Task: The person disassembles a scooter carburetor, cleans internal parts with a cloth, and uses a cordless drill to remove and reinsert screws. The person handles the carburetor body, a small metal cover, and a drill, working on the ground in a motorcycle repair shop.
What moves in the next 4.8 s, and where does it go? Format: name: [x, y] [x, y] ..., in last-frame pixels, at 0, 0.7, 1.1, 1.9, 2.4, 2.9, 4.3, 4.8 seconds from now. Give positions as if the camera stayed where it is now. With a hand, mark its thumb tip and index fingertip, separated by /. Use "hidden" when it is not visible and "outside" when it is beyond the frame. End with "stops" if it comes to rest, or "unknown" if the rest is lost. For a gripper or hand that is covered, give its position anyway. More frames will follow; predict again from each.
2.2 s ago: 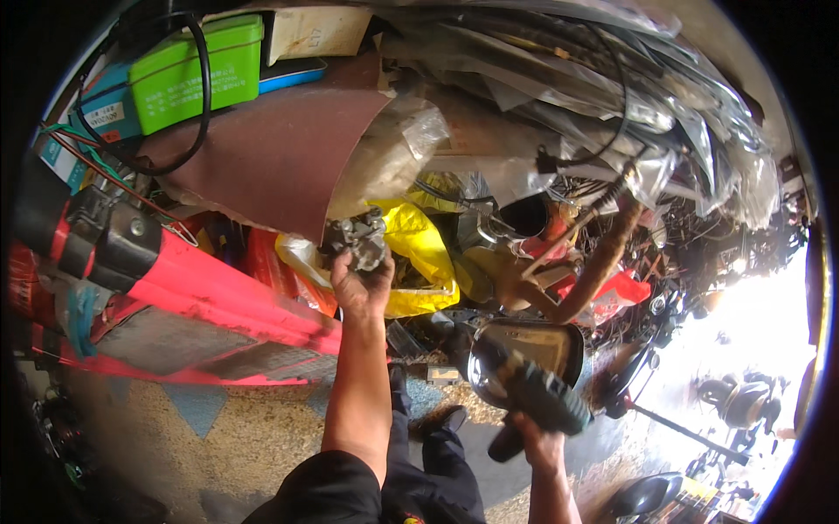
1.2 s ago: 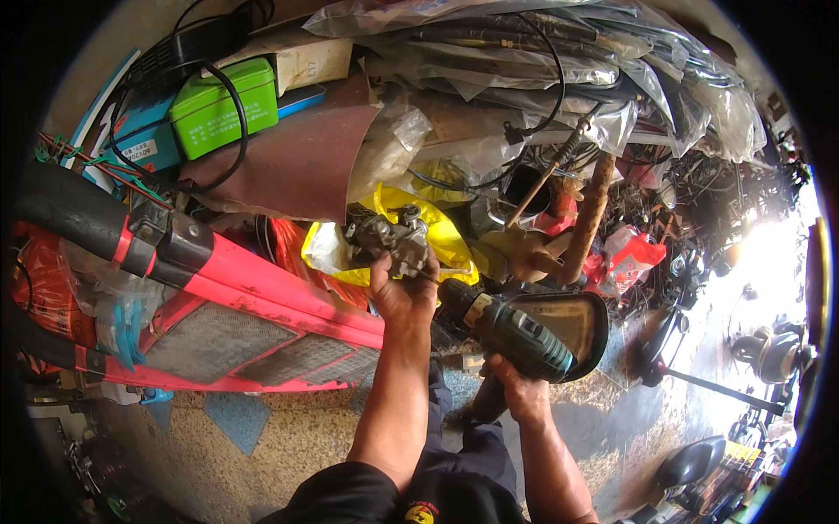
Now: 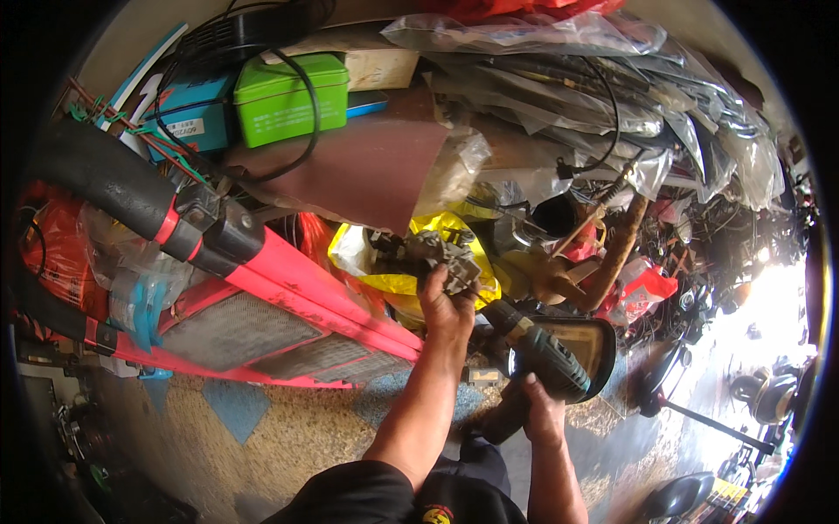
teal cordless drill: [540, 354] [551, 367] [543, 369] [531, 372] [527, 371] [529, 372] [622, 498] outside
dark grimy carburetor: [443, 261] [469, 266] [461, 261] [448, 260] [444, 257] [442, 256] hidden hidden
left hand: [440, 265]/[442, 252] [468, 269]/[454, 256] [456, 263]/[458, 253] [439, 263]/[444, 254] [438, 261]/[431, 244] [430, 258]/[435, 249] [591, 383]/[594, 390] [618, 444]/[614, 443]
right hand: [522, 379]/[519, 367] [525, 393]/[527, 380] [517, 395]/[519, 378] [505, 397]/[507, 378] [500, 394]/[499, 378] [501, 395]/[500, 379] [598, 516]/[617, 489] outside

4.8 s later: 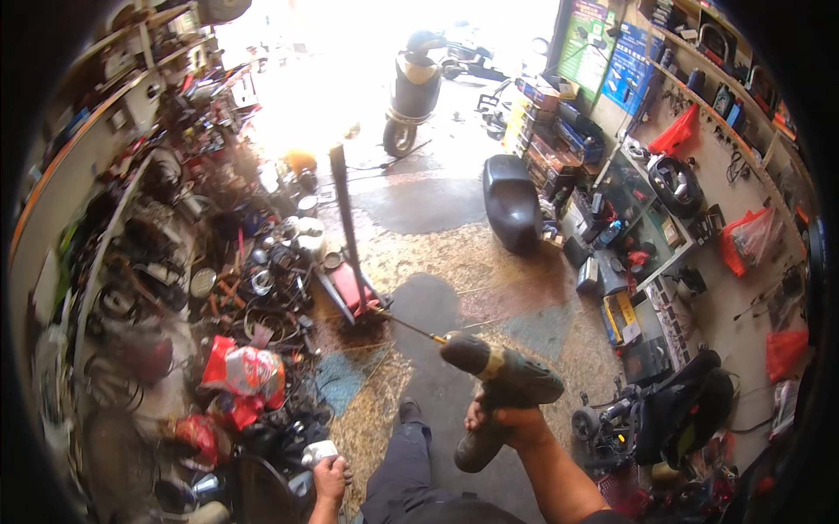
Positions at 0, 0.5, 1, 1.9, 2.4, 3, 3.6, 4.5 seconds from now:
teal cordless drill: [509, 380] [542, 191] [520, 105] [505, 64] [500, 59] [497, 64] [485, 78] [480, 88]
left hand: [340, 457]/[344, 456] [415, 227]/[413, 228] [372, 221]/[372, 224] [421, 111]/[421, 114] [469, 86]/[466, 90] [454, 88]/[454, 94] [448, 110]/[446, 119] [453, 121]/[453, 126]
right hand: [500, 417]/[477, 394] [536, 205]/[521, 199] [514, 110]/[509, 111] [502, 64]/[500, 68] [498, 59]/[494, 62] [495, 64]/[492, 68] [484, 78]/[482, 80] [480, 89]/[477, 91]

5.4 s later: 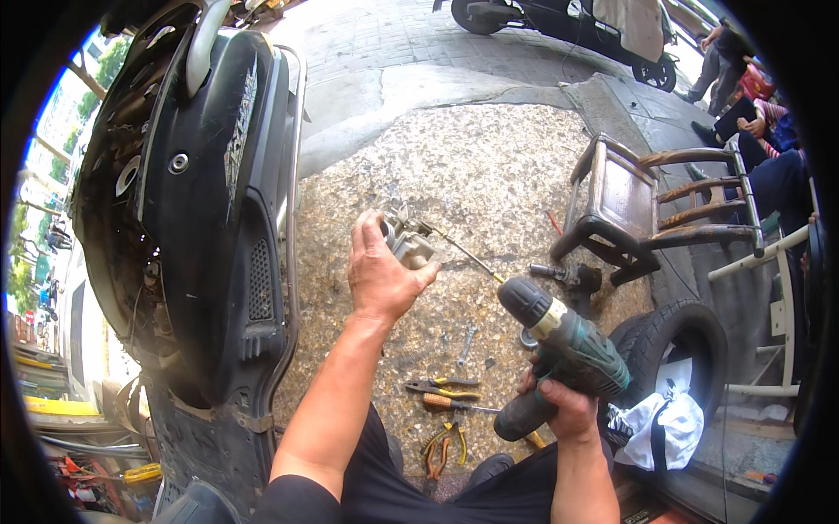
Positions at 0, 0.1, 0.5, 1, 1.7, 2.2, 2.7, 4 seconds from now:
teal cordless drill: [572, 351] [561, 350] [540, 338] [535, 332] [530, 341] [521, 349] [519, 349] [508, 356]
left hand: [432, 263]/[378, 212] [429, 264]/[375, 215] [425, 260]/[371, 213] [427, 261]/[376, 211] [427, 262]/[376, 214] [421, 265]/[383, 215] [420, 270]/[396, 224] [417, 276]/[399, 241]
right hand: [542, 388]/[542, 347] [532, 385]/[534, 344] [514, 375]/[518, 341] [511, 370]/[514, 337] [500, 374]/[510, 346] [489, 378]/[498, 361] [488, 378]/[495, 365] [486, 375]/[494, 356]

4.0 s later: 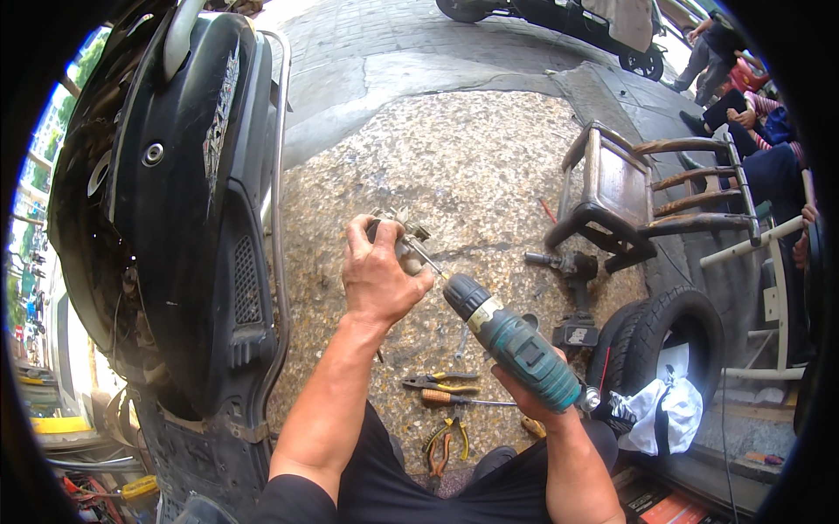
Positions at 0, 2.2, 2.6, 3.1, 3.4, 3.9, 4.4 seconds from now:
teal cordless drill: [519, 351] [490, 378] [483, 391] stops
silver carburetor with hose: [404, 242] [416, 253] [430, 261] [482, 286] [516, 291] [501, 307] [466, 293]
left hand: [415, 269]/[395, 232] [425, 274]/[410, 231] [439, 282]/[425, 231] [478, 319]/[490, 264] [504, 346]/[494, 275] [504, 348]/[498, 270] [478, 327]/[460, 264]
right hand: [493, 370]/[501, 351] [475, 383]/[477, 385] [472, 408]/[477, 411] [500, 300]/[471, 282] [538, 322]/[506, 274] [506, 361]/[507, 285] [660, 386]/[677, 379]

